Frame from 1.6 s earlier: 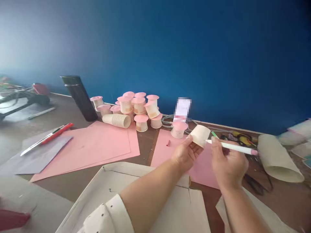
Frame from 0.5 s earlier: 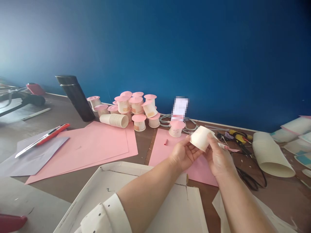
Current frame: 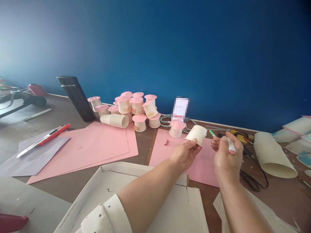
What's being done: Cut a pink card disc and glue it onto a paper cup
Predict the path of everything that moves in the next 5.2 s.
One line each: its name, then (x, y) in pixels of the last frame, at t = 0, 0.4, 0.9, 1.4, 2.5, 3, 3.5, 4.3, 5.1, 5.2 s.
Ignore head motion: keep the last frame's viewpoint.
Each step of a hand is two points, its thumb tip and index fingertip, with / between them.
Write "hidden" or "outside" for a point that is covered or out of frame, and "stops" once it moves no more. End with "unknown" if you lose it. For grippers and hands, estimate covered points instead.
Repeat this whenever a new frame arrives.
white marker with pink end: (231, 146) (221, 146) (221, 145) (219, 145) (220, 145) (225, 146) (219, 146) (221, 145) (228, 145) (227, 145)
left hand: (197, 139)/(197, 137) (193, 137)/(195, 134) (194, 137)/(196, 135) (193, 137)/(195, 135) (191, 136)/(193, 135) (190, 136)/(193, 135) (190, 136)/(192, 135) (200, 137)/(201, 138) (202, 141)/(203, 147) (201, 141)/(203, 146)
right hand: (223, 135)/(225, 132) (206, 138)/(206, 139) (206, 137)/(206, 139) (205, 137)/(204, 139) (206, 138)/(205, 140) (214, 135)/(210, 132) (206, 137)/(205, 136) (210, 136)/(208, 135) (215, 134)/(213, 135) (214, 134)/(212, 135)

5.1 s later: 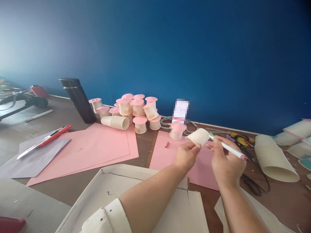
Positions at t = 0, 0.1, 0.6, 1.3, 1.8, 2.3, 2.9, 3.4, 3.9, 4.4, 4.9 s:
white paper cup: (199, 137) (198, 137) (200, 138) (206, 141) (200, 139) (194, 136) (195, 138) stops
white marker with pink end: (228, 148) (228, 148) (231, 149) (228, 150) (223, 148) (226, 147) (224, 146) (225, 145) (221, 146) (225, 145) (230, 147)
left hand: (203, 144)/(204, 149) (202, 144)/(203, 149) (202, 141)/(202, 144) (213, 148)/(212, 145) (211, 149)/(208, 141) (198, 142)/(194, 137) (202, 146)/(198, 138) (204, 146)/(199, 138) (201, 145)/(197, 139) (202, 146)/(198, 138) (196, 145)/(194, 140)
right hand: (216, 137)/(214, 138) (215, 137)/(213, 138) (218, 137)/(216, 136) (214, 136)/(214, 138) (211, 137)/(208, 135) (216, 139)/(216, 132) (214, 139)/(209, 138) (213, 139)/(209, 138) (211, 139)/(206, 137) (214, 138)/(209, 139) (220, 138)/(214, 137)

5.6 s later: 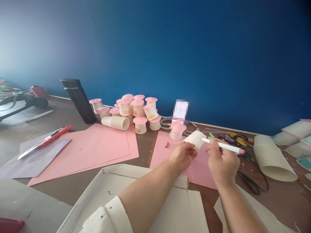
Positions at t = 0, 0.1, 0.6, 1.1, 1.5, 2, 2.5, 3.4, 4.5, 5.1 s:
white marker with pink end: (223, 146) (222, 145) (221, 147) (219, 149) (229, 145) (221, 145) (221, 146) (217, 146) (218, 146) (223, 147)
left hand: (195, 146)/(193, 140) (194, 146)/(193, 140) (198, 147)/(198, 141) (210, 151)/(207, 142) (201, 147)/(197, 137) (202, 150)/(201, 141) (202, 150)/(201, 143) (202, 148)/(200, 139) (198, 155)/(198, 152) (201, 152)/(201, 147)

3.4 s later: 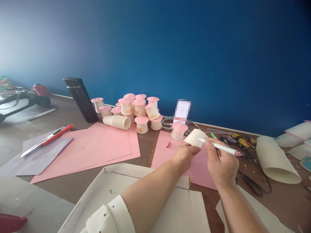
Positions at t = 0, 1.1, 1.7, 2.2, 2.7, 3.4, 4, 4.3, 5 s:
white paper cup: (195, 138) (194, 140) (197, 139) (204, 142) (207, 142) (196, 136) (199, 136) stops
white marker with pink end: (220, 147) (220, 146) (225, 148) hidden hidden (232, 149) (226, 148) stops
left hand: (204, 148)/(202, 139) (199, 155)/(200, 152) (202, 153)/(202, 148) (213, 155)/(214, 153) (209, 148)/(211, 144) (200, 139)/(202, 139) (203, 141)/(205, 145) (203, 141)/(205, 140) (199, 138)/(201, 137)
right hand: (208, 141)/(205, 140) (208, 140)/(205, 142) (217, 138)/(217, 135) unknown

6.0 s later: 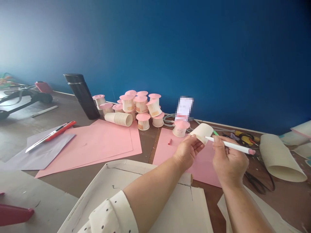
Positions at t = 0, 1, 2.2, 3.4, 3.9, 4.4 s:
white paper cup: (202, 133) (202, 133) (209, 138) (202, 135) (206, 138) (206, 140)
white marker with pink end: (230, 145) (227, 145) (227, 146) (234, 144) (242, 148) (237, 147)
left hand: (196, 134)/(199, 133) (192, 134)/(196, 133) (196, 136)/(201, 137) (196, 138)/(198, 137) (195, 138)/(196, 138) (208, 142)/(209, 135)
right hand: (216, 137)/(214, 137) (215, 138)/(212, 137) (217, 133)/(213, 135) (224, 136)/(218, 136) (231, 135)/(229, 135) unknown

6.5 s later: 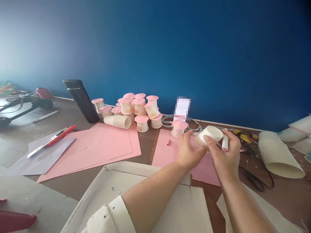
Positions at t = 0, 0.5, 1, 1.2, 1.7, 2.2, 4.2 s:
white paper cup: (209, 137) (200, 136) (187, 137) (184, 135) (159, 130) (153, 131) (148, 134)
white marker with pink end: (225, 140) (217, 140) (218, 142) (218, 142) (227, 144) (246, 145) hidden
left hand: (207, 147)/(193, 132) (208, 145)/(192, 127) (191, 145)/(184, 133) (189, 143)/(180, 132) (163, 133)/(157, 127) (156, 134)/(151, 128) (167, 141)/(166, 141)
right hand: (206, 136)/(222, 130) (202, 137)/(213, 129) (205, 136)/(213, 131) (205, 137)/(213, 130) (218, 136)/(223, 130) (237, 136)/(234, 141) unknown

